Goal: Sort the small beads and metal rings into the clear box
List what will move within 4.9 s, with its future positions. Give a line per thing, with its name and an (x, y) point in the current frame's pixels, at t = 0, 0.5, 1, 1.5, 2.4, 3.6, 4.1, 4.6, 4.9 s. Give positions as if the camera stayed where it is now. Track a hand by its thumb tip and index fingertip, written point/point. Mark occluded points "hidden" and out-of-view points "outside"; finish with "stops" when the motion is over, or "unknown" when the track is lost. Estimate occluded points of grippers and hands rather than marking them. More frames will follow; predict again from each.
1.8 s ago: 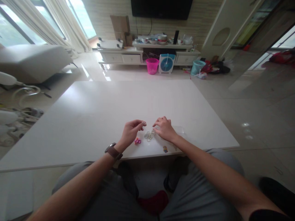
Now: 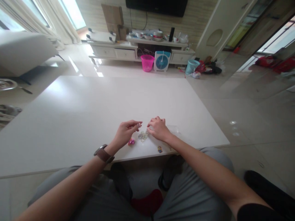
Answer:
small pink metal ring: hidden (143, 127) (143, 128) (143, 126) (145, 125) hidden (143, 128) (147, 125) (160, 119)
left hand: (142, 125)/(143, 124) (144, 128)/(144, 130) (144, 128)/(143, 130) (143, 126)/(142, 128) stops
right hand: (147, 129)/(148, 129) (144, 129)/(145, 130) (144, 128)/(145, 129) (145, 126)/(145, 127) (147, 126)/(148, 127) (147, 129)/(148, 129) (144, 129)/(145, 131) (148, 125)/(148, 126) (160, 119)/(159, 120)

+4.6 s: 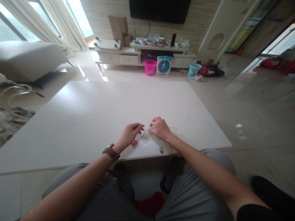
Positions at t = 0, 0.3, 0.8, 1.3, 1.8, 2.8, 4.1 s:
small pink metal ring: (150, 127) (162, 121) (166, 130) hidden hidden hidden hidden
left hand: (144, 127)/(145, 128) (145, 130)/(144, 129) (146, 131)/(143, 129) (145, 130)/(143, 128) (146, 130)/(144, 129) (147, 132)/(146, 134) (145, 135)/(147, 137)
right hand: (150, 127)/(151, 128) (162, 121)/(161, 121) (166, 129)/(166, 129) (166, 127)/(165, 129) (160, 127)/(160, 129) (150, 133)/(150, 133) (162, 133)/(161, 133)

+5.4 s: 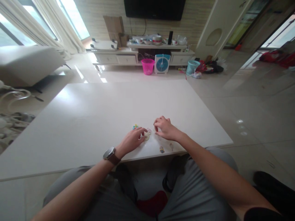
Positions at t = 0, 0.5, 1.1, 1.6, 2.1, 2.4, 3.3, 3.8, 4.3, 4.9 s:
small thin metal ring: hidden (149, 130) (163, 118) (163, 128) (163, 128) hidden hidden hidden hidden hidden
small thin metal ring: hidden hidden hidden hidden hidden hidden (150, 134) (149, 133) (146, 132) (145, 128)
left hand: (146, 137)/(148, 134) (146, 133)/(146, 135) (143, 133)/(144, 133) (142, 134)/(145, 133) (143, 134)/(145, 133) (146, 135)/(147, 134) (150, 134)/(149, 137) (150, 134)/(148, 137) (147, 132)/(145, 135) (143, 128)/(142, 131)
right hand: (155, 133)/(157, 133) (149, 133)/(150, 129) (164, 120)/(163, 120) (166, 129)/(165, 132) (166, 129)/(165, 131) (161, 130)/(160, 131) (151, 134)/(150, 134) (151, 134)/(150, 134) (147, 133)/(147, 134) (148, 129)/(148, 131)

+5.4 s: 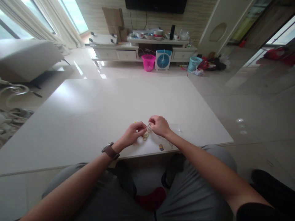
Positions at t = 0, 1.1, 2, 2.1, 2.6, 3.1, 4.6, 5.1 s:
small thin metal ring: (149, 126) (161, 118) (161, 124) (161, 125) (162, 126) hidden hidden hidden
left hand: (147, 129)/(145, 132) (141, 129)/(140, 126) (140, 128)/(141, 126) (140, 128)/(141, 127) (140, 129)/(142, 127) (141, 128)/(142, 127) (141, 128)/(143, 129) (147, 132)/(147, 130)
right hand: (150, 124)/(149, 125) (161, 118)/(161, 119) (162, 124)/(162, 128) (163, 124)/(163, 128) (165, 126)/(164, 127) (164, 123)/(163, 124) (165, 128)/(164, 129) (156, 128)/(156, 128)

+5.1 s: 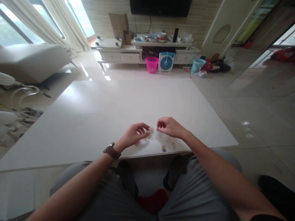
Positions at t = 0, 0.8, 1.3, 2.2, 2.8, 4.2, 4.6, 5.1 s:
left hand: (150, 133)/(149, 131) (145, 130)/(145, 130) (133, 124)/(135, 122) (141, 129)/(144, 127) (139, 129)/(142, 130) (136, 126)/(139, 125) stops
right hand: (158, 129)/(159, 129) (159, 126)/(159, 125) (167, 138)/(160, 126) (161, 139)/(157, 130) stops

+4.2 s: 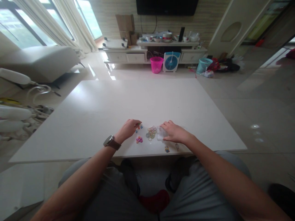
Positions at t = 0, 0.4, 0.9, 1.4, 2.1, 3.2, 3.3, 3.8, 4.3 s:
small green bead: hidden hidden hidden (141, 124) (158, 128) stops
left hand: (139, 125)/(143, 125) (138, 125)/(142, 125) (137, 125)/(141, 124) (142, 125)/(144, 122) (150, 129)/(148, 123) (139, 129)/(140, 129) stops
right hand: (164, 139)/(161, 130) (163, 139)/(161, 129) (164, 139)/(161, 130) (161, 139)/(159, 129) (159, 130)/(158, 130) (165, 130)/(162, 131) stops

